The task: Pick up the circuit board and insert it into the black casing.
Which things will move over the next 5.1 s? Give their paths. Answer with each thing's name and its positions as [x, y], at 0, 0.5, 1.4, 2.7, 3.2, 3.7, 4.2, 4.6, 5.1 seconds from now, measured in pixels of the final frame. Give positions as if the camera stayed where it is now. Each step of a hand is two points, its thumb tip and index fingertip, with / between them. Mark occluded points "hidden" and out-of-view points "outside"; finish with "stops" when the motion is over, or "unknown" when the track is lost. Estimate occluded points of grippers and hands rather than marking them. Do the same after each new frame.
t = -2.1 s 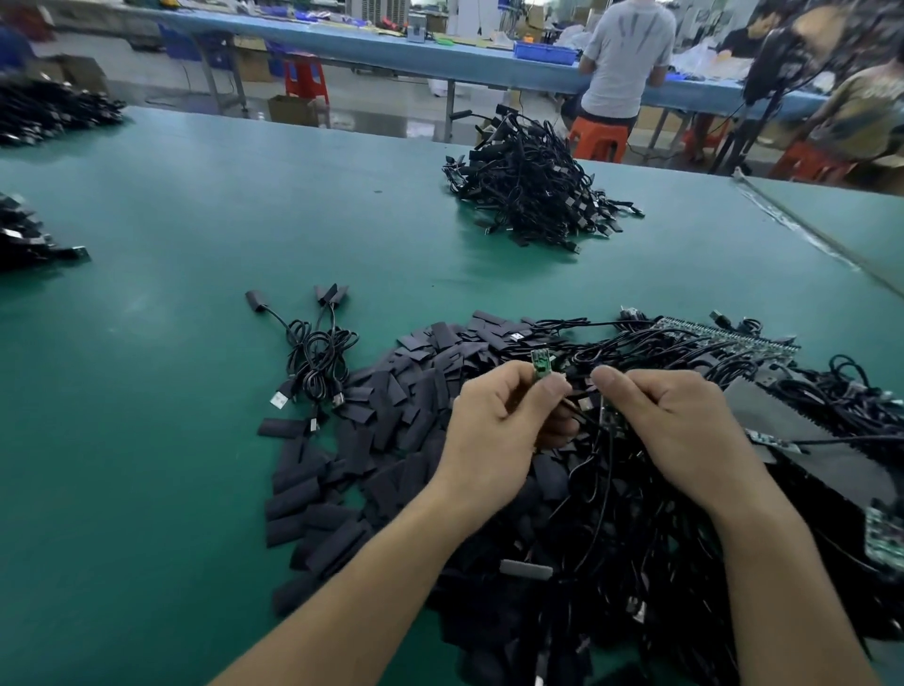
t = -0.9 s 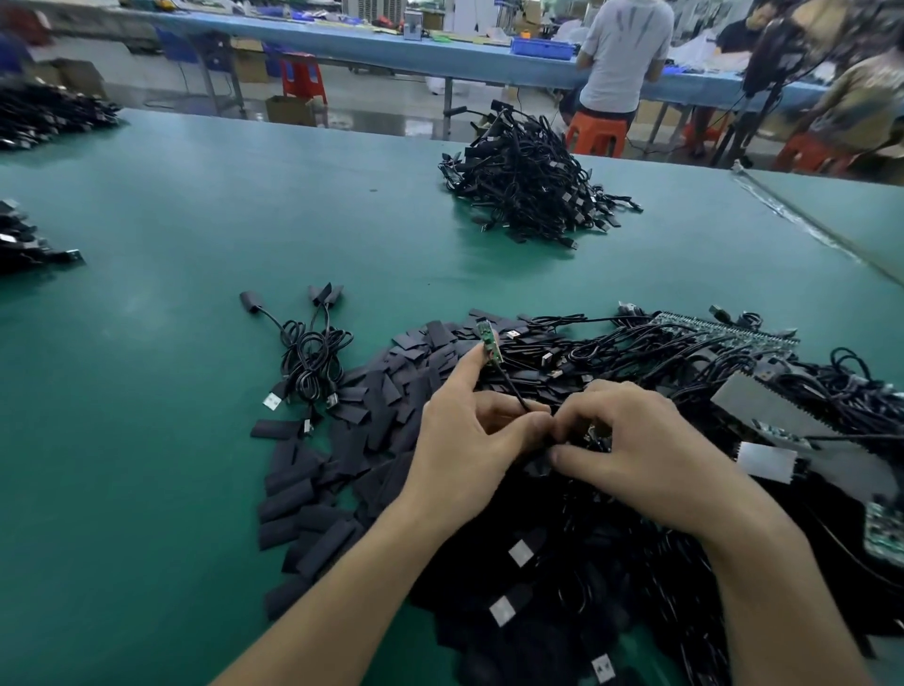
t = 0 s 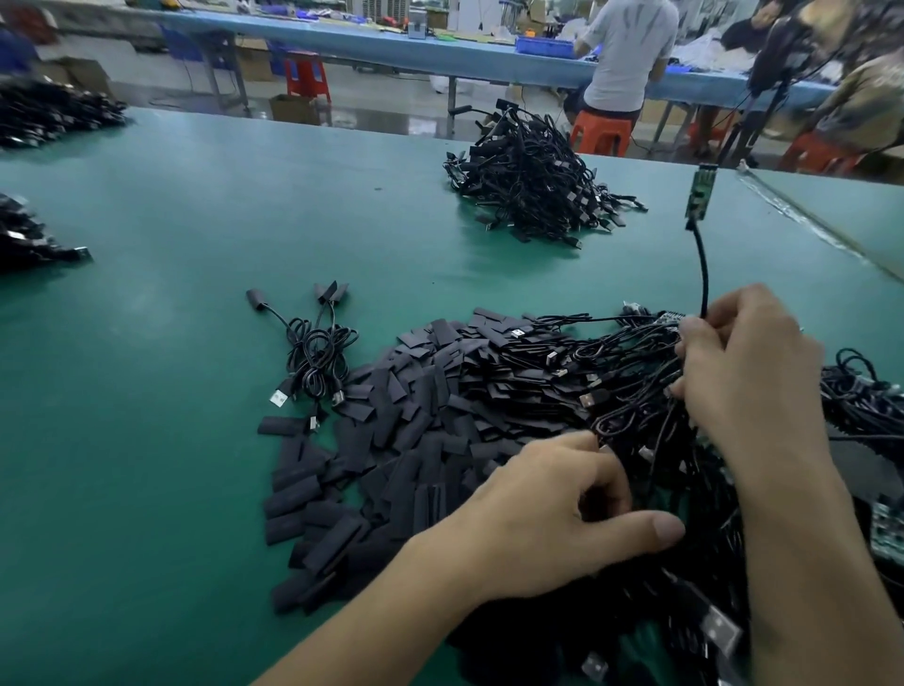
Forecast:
small green circuit board with black USB cable: [701, 194] [656, 167] [586, 115] [860, 137] [672, 87] [817, 124] [517, 228] [440, 303] [424, 341]
green circuit board panel with attached cables: hidden [695, 418] hidden [662, 341] [585, 374] [559, 393] [605, 427] [670, 436] [670, 436]
left hand: [685, 525]/[611, 524] [652, 427]/[582, 364] [688, 511]/[650, 532] [582, 378]/[533, 417] [588, 396]/[606, 320] [515, 392]/[514, 391] [561, 398]/[581, 381] [459, 339]/[469, 350] [436, 383]/[417, 378]
right hand: [684, 312]/[694, 321] [652, 299]/[667, 313] [629, 226]/[637, 233] [784, 191]/[786, 206] [636, 246]/[647, 257] [722, 213]/[726, 226] [570, 305]/[574, 321] [492, 375]/[494, 400] [512, 411]/[527, 384]

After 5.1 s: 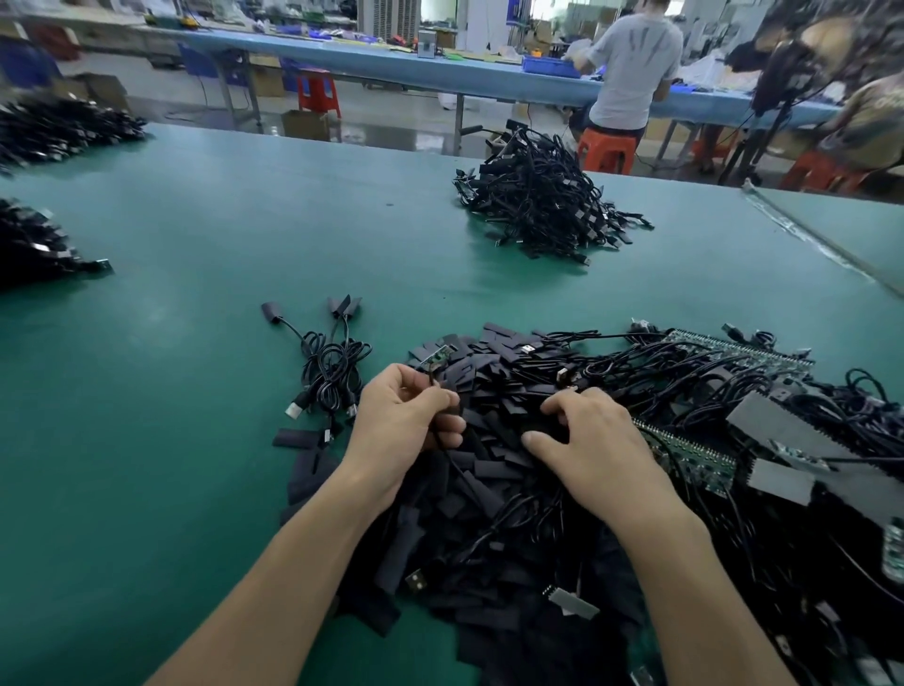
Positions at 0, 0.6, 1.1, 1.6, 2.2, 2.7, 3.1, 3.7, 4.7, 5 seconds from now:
small green circuit board with black USB cable: [438, 356] [427, 361] [451, 371] [474, 395] [485, 416] [492, 423] [492, 427] [487, 438] [485, 429] [485, 430]
flat black casing: hidden [539, 404] [545, 427] [538, 423] [538, 426] [534, 427] [532, 428] [516, 441] [515, 432] [517, 433]
left hand: [448, 398]/[430, 393] [460, 394]/[419, 379] [451, 384]/[463, 388] [454, 410]/[473, 379] [462, 415]/[475, 413] [467, 422]/[481, 417] [469, 425]/[484, 420] [471, 429]/[488, 427] [468, 422]/[473, 428] [472, 433]/[482, 419]
right hand: [523, 427]/[537, 400] [533, 418]/[525, 391] [527, 436]/[522, 413] [521, 438]/[525, 401] [514, 441]/[521, 404] [515, 434]/[517, 410] [509, 441]/[513, 413] [496, 452]/[497, 422] [499, 449]/[506, 413] [502, 447]/[506, 415]

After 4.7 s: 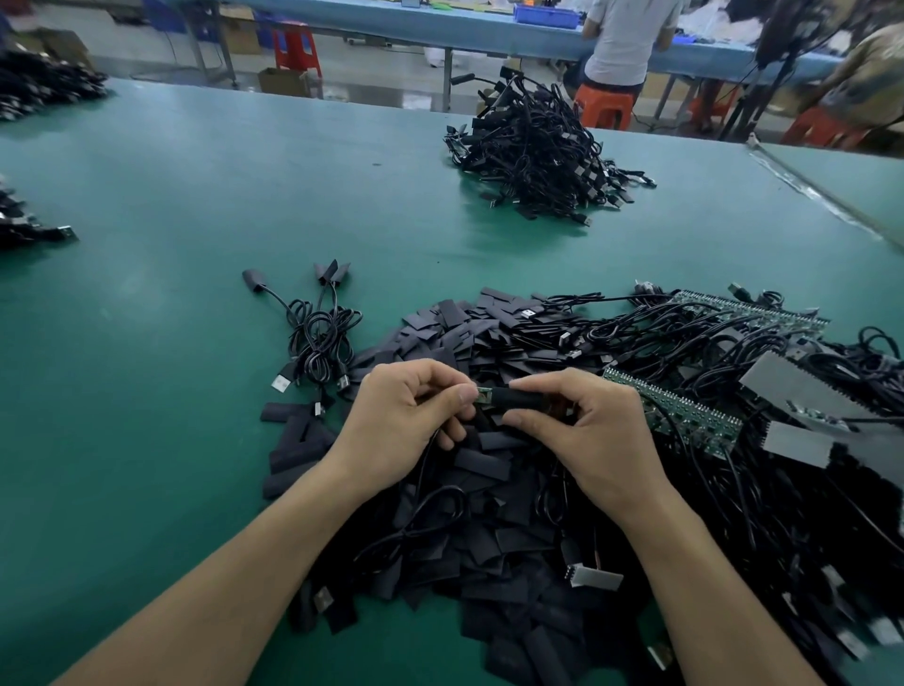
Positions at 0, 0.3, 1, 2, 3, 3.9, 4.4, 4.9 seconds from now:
small green circuit board with black USB cable: [486, 397] [486, 399] [489, 404] [486, 420] [486, 421] [489, 419] [484, 390] [500, 390]
flat black casing: [518, 400] [519, 401] [525, 408] [513, 421] [510, 420] [503, 420] [491, 386] [508, 388]
left hand: [467, 391]/[473, 397] [472, 403]/[483, 388] [476, 407]/[481, 394] [478, 424]/[479, 397] [477, 427]/[471, 400] [479, 422]/[478, 398] [468, 408]/[465, 386] [490, 413]/[483, 395]
right hand: [502, 419]/[508, 380] [504, 416]/[508, 383] [502, 416]/[505, 389] [487, 432]/[486, 406] [490, 431]/[491, 403] [486, 432]/[484, 398] [502, 407]/[511, 360] [525, 380]/[540, 374]

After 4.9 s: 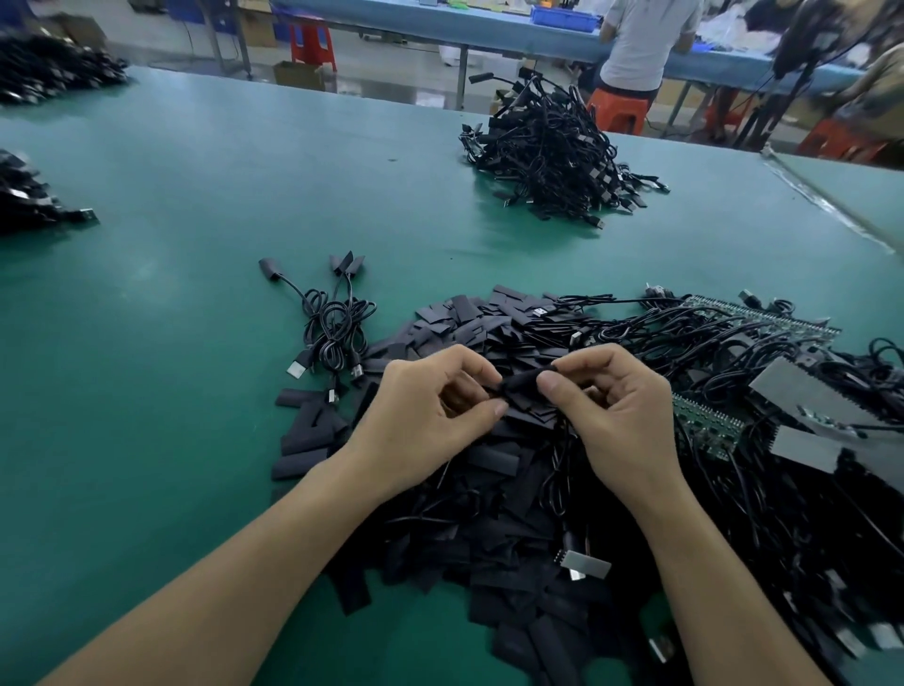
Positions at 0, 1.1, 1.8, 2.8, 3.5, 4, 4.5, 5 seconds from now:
small green circuit board with black USB cable: [516, 382] hidden hidden [397, 283] stops
flat black casing: [524, 380] hidden hidden [397, 281] stops
small green circuit board with black USB cable: hidden [589, 394] [591, 396] [591, 399] [494, 244] [396, 266] [469, 335] [547, 241]
green circuit board panel with attached cables: [701, 426] [620, 404] [616, 410] [611, 413] hidden hidden [721, 460] [721, 460]
left hand: [501, 407]/[496, 389] [574, 345]/[563, 326] [599, 388]/[595, 390] [598, 386]/[594, 394] [495, 260]/[498, 230] [396, 267]/[404, 274] [525, 340]/[515, 319] [588, 344]/[573, 362]
right hand: [537, 376]/[553, 370] [595, 380]/[595, 371] [595, 381]/[589, 391] [599, 386]/[588, 402] [616, 367]/[628, 402] [652, 375]/[661, 409] [562, 397]/[562, 373] [577, 361]/[580, 361]

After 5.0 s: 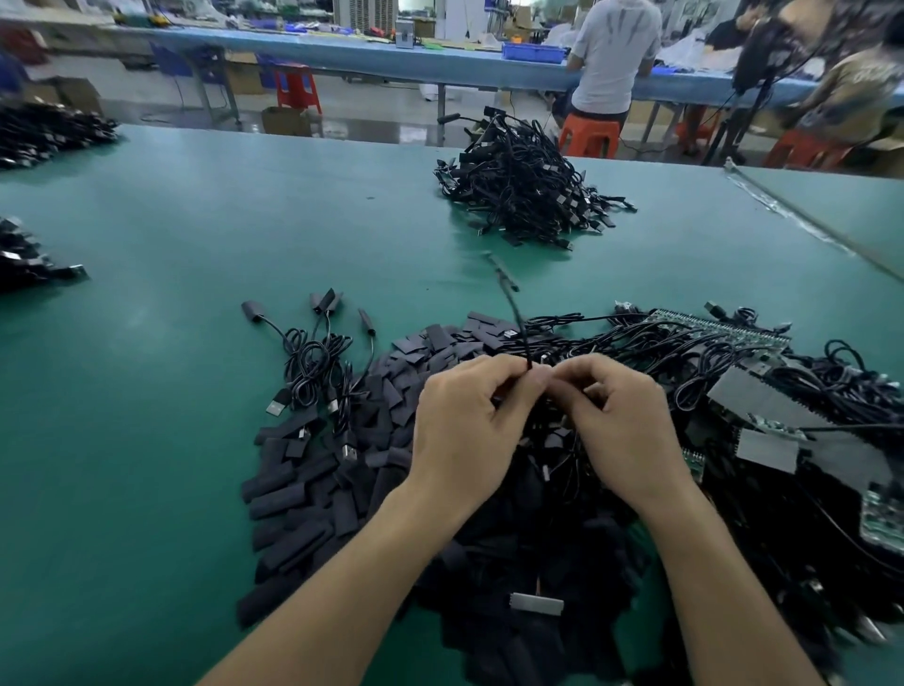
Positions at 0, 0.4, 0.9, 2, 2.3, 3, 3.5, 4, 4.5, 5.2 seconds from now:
small green circuit board with black USB cable: [501, 273] [594, 324] [398, 255] [483, 409] [489, 416] [443, 388] [456, 385] [470, 397] [463, 396] [463, 405]
flat black casing: hidden hidden hidden hidden hidden hidden [504, 386] [505, 400] [503, 401] [501, 409]
left hand: [544, 367]/[534, 384] [575, 386]/[527, 439] [371, 295]/[388, 332] [457, 411]/[485, 370] [478, 385]/[482, 411] [423, 386]/[433, 388] [435, 377]/[449, 377] [470, 407]/[471, 391] [441, 393]/[455, 386] [441, 397]/[456, 393]
right hand: [541, 382]/[541, 383] [592, 346]/[586, 354] [616, 382]/[651, 426] [494, 408]/[494, 397] [501, 411]/[493, 414] [507, 403]/[512, 384] [521, 384]/[515, 356] [493, 405]/[479, 388] [487, 413]/[496, 383] [485, 420]/[488, 391]

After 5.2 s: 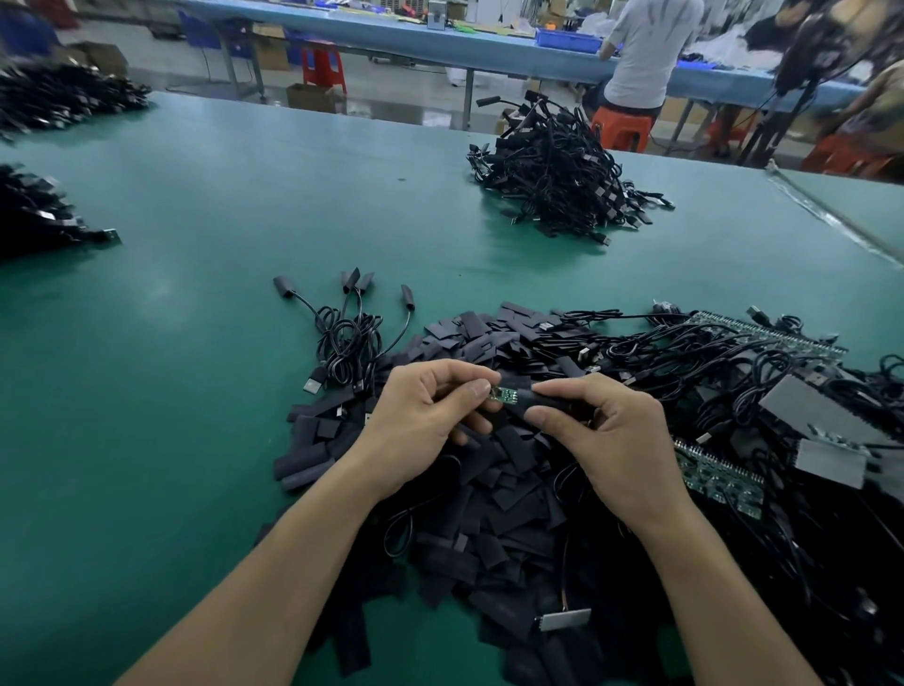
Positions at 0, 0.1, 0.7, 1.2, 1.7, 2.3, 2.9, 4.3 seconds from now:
small green circuit board with black USB cable: [503, 396] [503, 397] [509, 403] [506, 409] [510, 415] [505, 394] [399, 257] [382, 297]
flat black casing: [544, 403] [541, 405] [535, 407] [530, 412] [527, 417] [512, 391] [404, 253] [386, 297]
green circuit board panel with attached cables: [718, 478] [718, 478] [718, 478] [718, 478] [718, 478] [718, 478] [718, 478] [608, 413]
left hand: [479, 386]/[497, 383] [478, 386]/[496, 381] [498, 395]/[514, 375] [493, 408]/[494, 389] [492, 410]/[500, 397] [483, 402]/[487, 388] [377, 271]/[363, 267] [595, 421]/[594, 426]
right hand: [526, 413]/[532, 383] [526, 418]/[529, 386] [523, 417]/[524, 387] [513, 424]/[518, 394] [512, 427]/[517, 398] [518, 416]/[531, 375] [596, 380]/[588, 386] [601, 418]/[603, 410]

